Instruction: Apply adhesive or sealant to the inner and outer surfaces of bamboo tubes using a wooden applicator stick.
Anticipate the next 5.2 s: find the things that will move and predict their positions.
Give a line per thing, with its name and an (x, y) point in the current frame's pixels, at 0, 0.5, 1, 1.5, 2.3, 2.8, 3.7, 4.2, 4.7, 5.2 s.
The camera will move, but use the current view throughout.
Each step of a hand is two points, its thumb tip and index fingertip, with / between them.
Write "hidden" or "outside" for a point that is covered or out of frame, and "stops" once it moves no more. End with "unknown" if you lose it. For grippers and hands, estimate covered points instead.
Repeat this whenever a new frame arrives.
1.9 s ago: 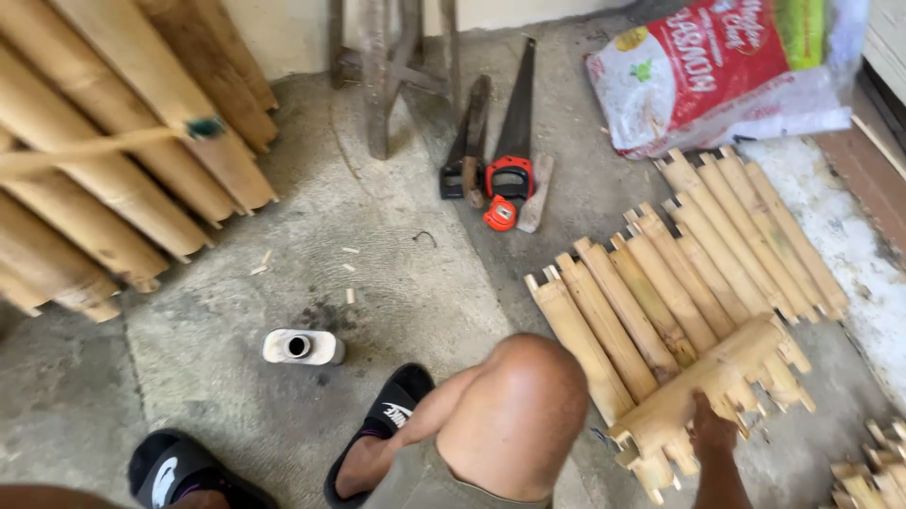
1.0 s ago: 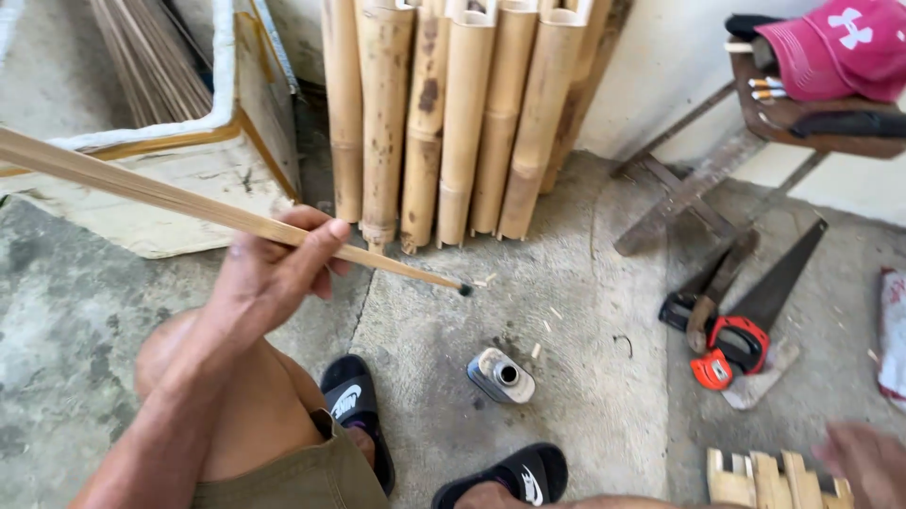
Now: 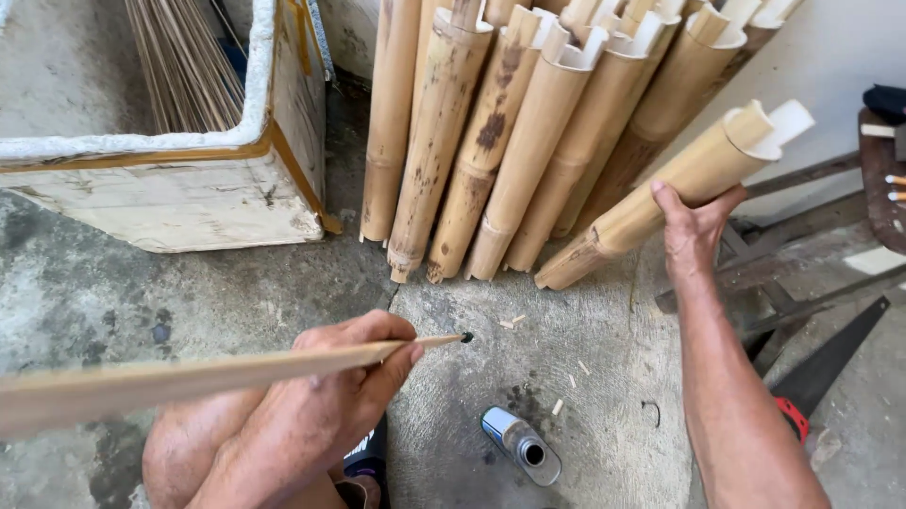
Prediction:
long bamboo applicator stick with green tip: (311, 362) (375, 353) (551, 407) (610, 492) (465, 461) (363, 412) outside outside outside outside
notched bamboo tube: (658, 202) (746, 358) (742, 487) (699, 467) (688, 467) (680, 467) (712, 502) outside outside outside
left hand: (419, 352)/(413, 345) (440, 365)/(442, 365) (625, 489)/(611, 493) outside (555, 494)/(552, 492) (446, 427)/(448, 433) outside outside outside outside
right hand: (659, 186)/(739, 166) (733, 369)/(768, 319) outside/(768, 445) outside/(726, 452) outside/(714, 450) outside/(699, 454) outside/(718, 478) outside outside outside

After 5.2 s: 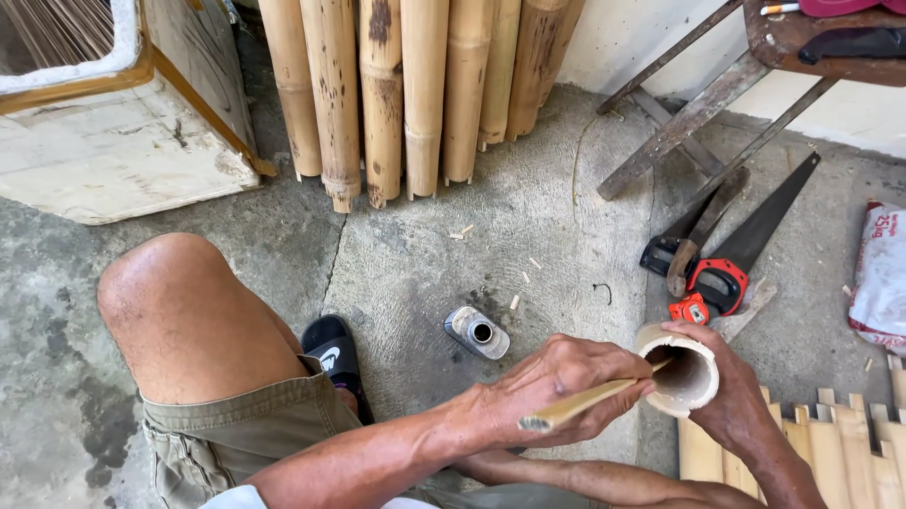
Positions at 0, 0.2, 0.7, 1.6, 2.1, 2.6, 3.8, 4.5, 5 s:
long bamboo applicator stick with green tip: (602, 393) (610, 395) (643, 398) (622, 394) (598, 404) (612, 377) (273, 295) (280, 357) (261, 353)
notched bamboo tube: (675, 369) (676, 370) (669, 370) (665, 361) (670, 356) (675, 351) (635, 309) (631, 309) (625, 309)
left hand: (644, 396)/(650, 381) (655, 397)/(650, 385) (634, 406)/(649, 370) (621, 398)/(638, 369) (636, 387)/(628, 372) (644, 382)/(645, 368) (402, 306)/(406, 298) (413, 339)/(411, 341) (400, 333)/(402, 331)
right hand: (649, 392)/(674, 328) (647, 393)/(672, 329) (638, 391)/(655, 326) (635, 389)/(652, 321) (638, 382)/(664, 316) (638, 379)/(669, 315) (625, 345)/(640, 290) (626, 349)/(641, 291) (621, 350)/(633, 294)

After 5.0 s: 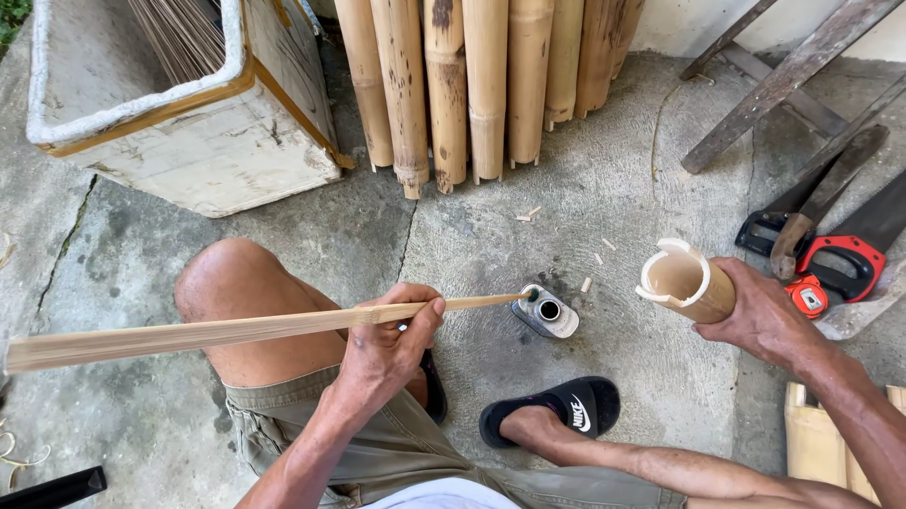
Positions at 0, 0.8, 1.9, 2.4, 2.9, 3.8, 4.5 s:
long bamboo applicator stick with green tip: (319, 321) (395, 304) (377, 304) (330, 295) (355, 289) (413, 323) (438, 380)
notched bamboo tube: (697, 287) (686, 293) (671, 294) (666, 290) (681, 286) (683, 276) (697, 261)
left hand: (441, 306)/(444, 304) (497, 309)/(497, 311) (483, 304)/(481, 303) (440, 294)/(444, 296) (396, 270)/(403, 268) (510, 292)/(517, 291) (503, 350)/(506, 349)
right hand: (692, 331)/(707, 271) (684, 335)/(693, 276) (672, 336)/(679, 276) (667, 329)/(679, 273) (667, 325)/(688, 265) (666, 317)/(693, 257) (680, 305)/(717, 246)

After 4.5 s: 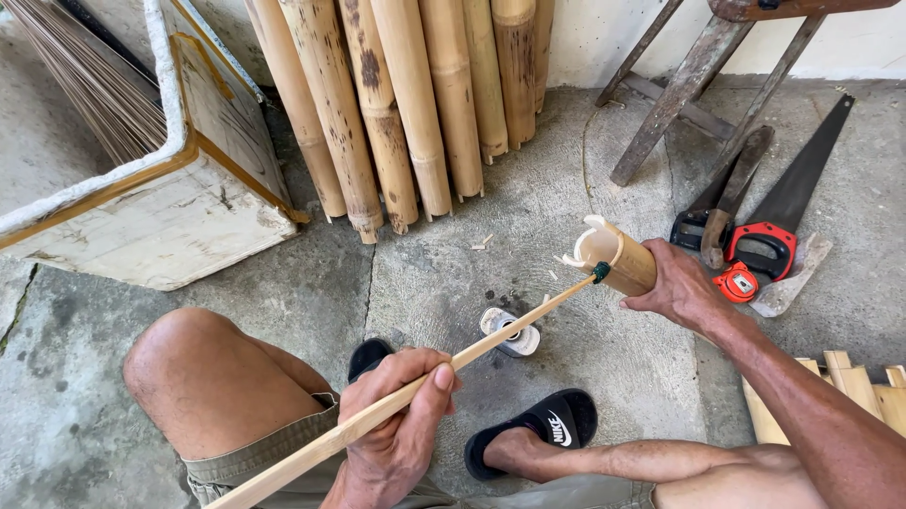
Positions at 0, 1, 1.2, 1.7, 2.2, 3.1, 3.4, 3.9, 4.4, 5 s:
long bamboo applicator stick with green tip: (389, 404) (322, 343) (319, 344) (314, 350) (329, 337) (293, 332) (299, 334) (343, 289) (328, 293) (341, 311)
notched bamboo tube: (628, 266) (645, 262) (655, 255) (677, 261) (690, 256) (687, 263) (687, 263) (679, 268) (680, 262) (686, 261)
left hand: (446, 367)/(449, 366) (393, 306)/(403, 302) (392, 310)/(401, 304) (384, 320)/(396, 315) (385, 311)/(395, 310) (352, 305)/(365, 300) (367, 310)/(378, 304) (408, 263)/(420, 259) (395, 267)/(406, 257) (425, 283)/(437, 273)
right hand: (622, 308)/(643, 250) (627, 301)/(648, 236) (634, 296)/(659, 237) (650, 292)/(687, 218) (660, 287)/(696, 227) (658, 293)/(696, 224) (656, 293)/(695, 229) (653, 297)/(687, 229) (652, 297)/(685, 233) (658, 295)/(694, 228)

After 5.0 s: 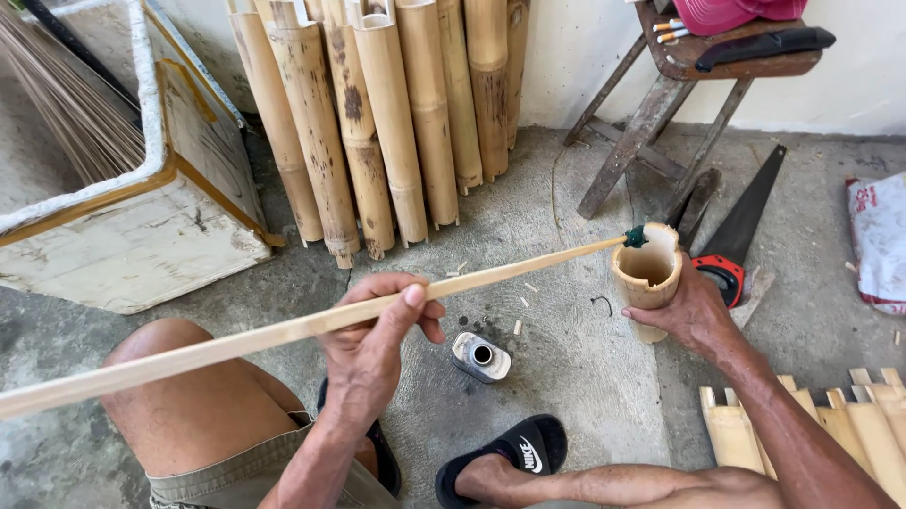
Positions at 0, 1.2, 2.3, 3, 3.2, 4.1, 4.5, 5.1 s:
long bamboo applicator stick with green tip: (333, 320) (322, 339) (402, 351) (468, 399) (568, 319) (444, 273) (574, 276) (538, 279)
notched bamboo tube: (650, 286) (648, 288) (627, 368) (670, 314) (671, 326) (670, 331) (657, 333) (659, 302)
left hand: (414, 295)/(425, 287) (434, 315)/(442, 309) (545, 369)/(536, 373) (553, 366)/(558, 354) (605, 327)/(608, 335) (555, 303)/(562, 313) (613, 311)/(611, 317) (605, 317)/(604, 308)
right hand: (625, 316)/(656, 255) (628, 323)/(650, 255) (615, 386)/(613, 320) (637, 351)/(654, 308) (636, 358)/(653, 309) (644, 360)/(659, 304) (626, 360)/(643, 311) (627, 338)/(646, 298)

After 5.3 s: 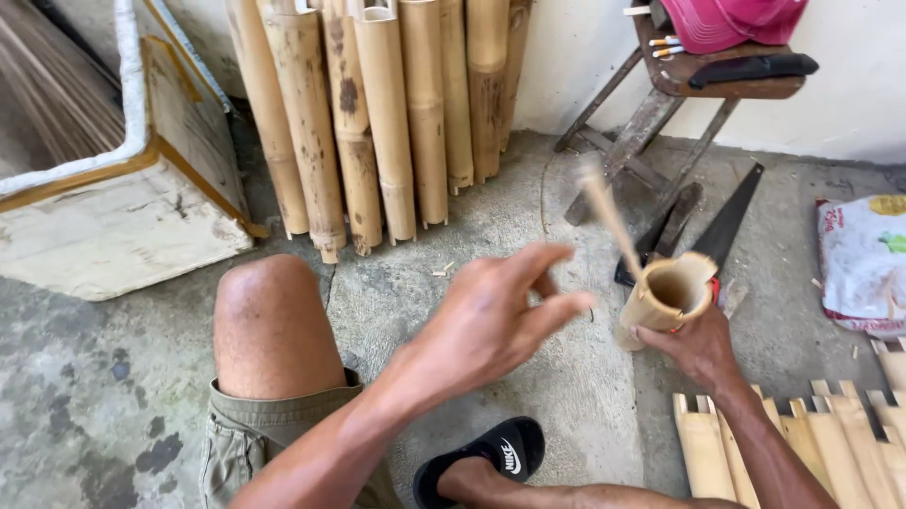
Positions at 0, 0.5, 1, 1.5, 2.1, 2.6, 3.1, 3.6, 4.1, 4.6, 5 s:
long bamboo applicator stick with green tip: (616, 226) outside outside (837, 85) (694, 94) (219, 192) (226, 343) (319, 344) (360, 335) (252, 335) (226, 346)
notched bamboo tube: (661, 304) (763, 292) (766, 306) (732, 278) (763, 286) (733, 274) (674, 320) (646, 322) (626, 335) (614, 342) (605, 345)
right hand: (634, 333)/(656, 285) (732, 299)/(777, 272) (731, 307)/(798, 287) (674, 310)/(741, 286) (720, 335)/(798, 288) (684, 289)/(728, 288) (717, 313)/(686, 301) (681, 303)/(657, 302) (660, 317)/(643, 322) (643, 323)/(626, 330) (632, 325)/(617, 336)

